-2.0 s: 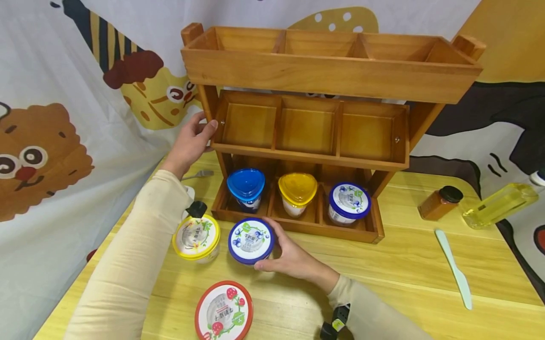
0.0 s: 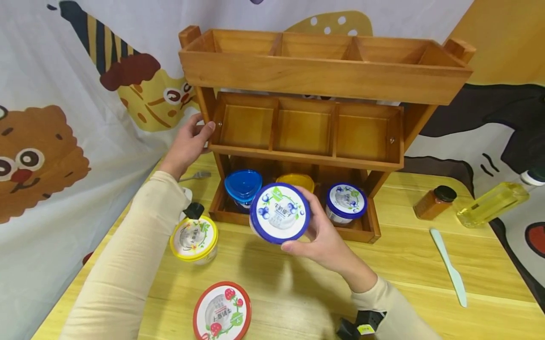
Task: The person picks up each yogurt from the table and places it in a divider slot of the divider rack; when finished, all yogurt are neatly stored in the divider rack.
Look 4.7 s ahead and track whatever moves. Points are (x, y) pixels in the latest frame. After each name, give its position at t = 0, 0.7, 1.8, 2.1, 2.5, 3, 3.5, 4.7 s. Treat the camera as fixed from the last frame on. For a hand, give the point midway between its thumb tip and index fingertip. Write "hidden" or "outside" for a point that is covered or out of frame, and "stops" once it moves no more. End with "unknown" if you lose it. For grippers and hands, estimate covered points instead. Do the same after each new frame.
blueberry yogurt cup with blue-rimmed lid: (279, 213) (338, 169) (388, 137) (387, 133) (380, 130) (372, 129) (367, 129) (376, 137)
right hand: (288, 215) (349, 173) (396, 143) (395, 139) (387, 134) (379, 131) (375, 130) (385, 134)

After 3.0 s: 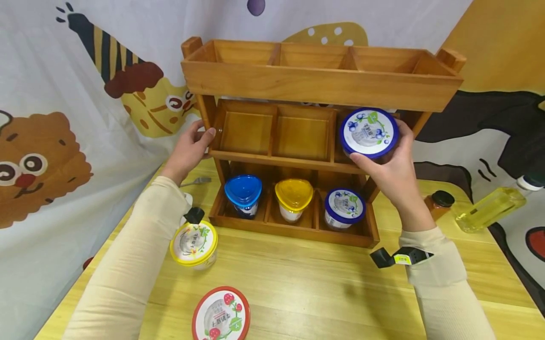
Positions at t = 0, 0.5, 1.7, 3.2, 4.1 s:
right hand: (375, 136) (372, 135) (381, 140) (342, 183) (265, 247)

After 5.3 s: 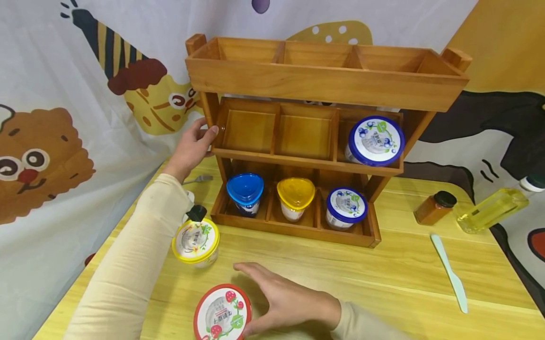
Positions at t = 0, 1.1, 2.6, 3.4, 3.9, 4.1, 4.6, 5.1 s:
strawberry yogurt cup with red-rimmed lid: (223, 315) (222, 315) (237, 287) (260, 250) (278, 220) (285, 210) (303, 176) (318, 148)
right hand: (236, 298) (228, 314) (244, 286) (270, 250) (287, 224) (294, 214) (311, 180) (324, 153)

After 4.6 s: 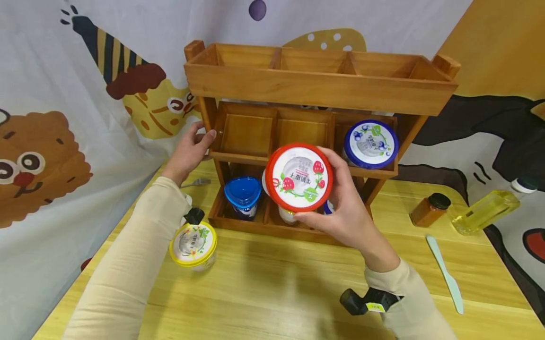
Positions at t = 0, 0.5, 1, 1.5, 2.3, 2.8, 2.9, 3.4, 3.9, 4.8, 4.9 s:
strawberry yogurt cup with red-rimmed lid: (299, 178) (314, 151) (313, 139) (307, 136) (299, 137) stops
right hand: (307, 182) (320, 156) (318, 145) (313, 141) (305, 140) (305, 139) (307, 138) (311, 136) (293, 146) (243, 202) (238, 207)

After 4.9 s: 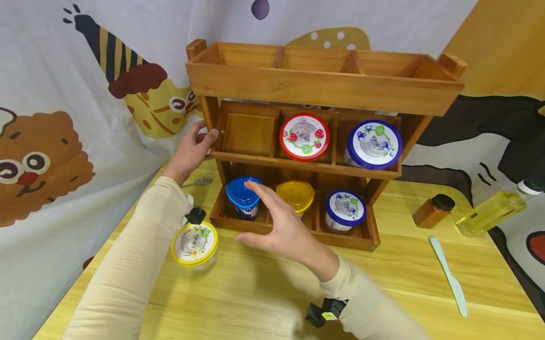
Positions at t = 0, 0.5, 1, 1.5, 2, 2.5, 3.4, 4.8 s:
yogurt cup with round yellow-rimmed lid: (195, 246) (195, 246) (195, 246) (195, 246) (195, 243) (195, 244) (214, 238) (237, 188)
right hand: (239, 208) (226, 227) (218, 238) (209, 243) (202, 244) (200, 245) (218, 238) (245, 192)

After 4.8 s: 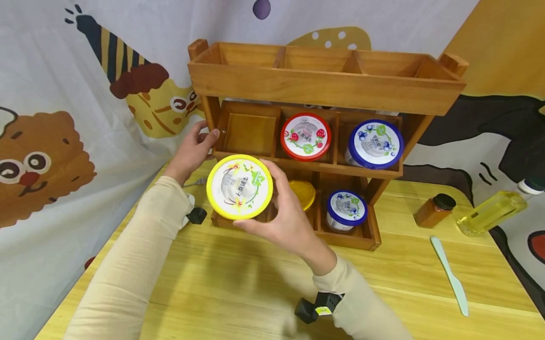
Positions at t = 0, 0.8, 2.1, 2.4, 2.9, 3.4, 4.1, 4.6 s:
yogurt cup with round yellow-rimmed lid: (239, 188) (244, 141) (237, 131) (237, 131) (238, 132) (243, 131) stops
right hand: (247, 191) (250, 145) (244, 133) (242, 133) (245, 132) (243, 130) (238, 163) (256, 209)

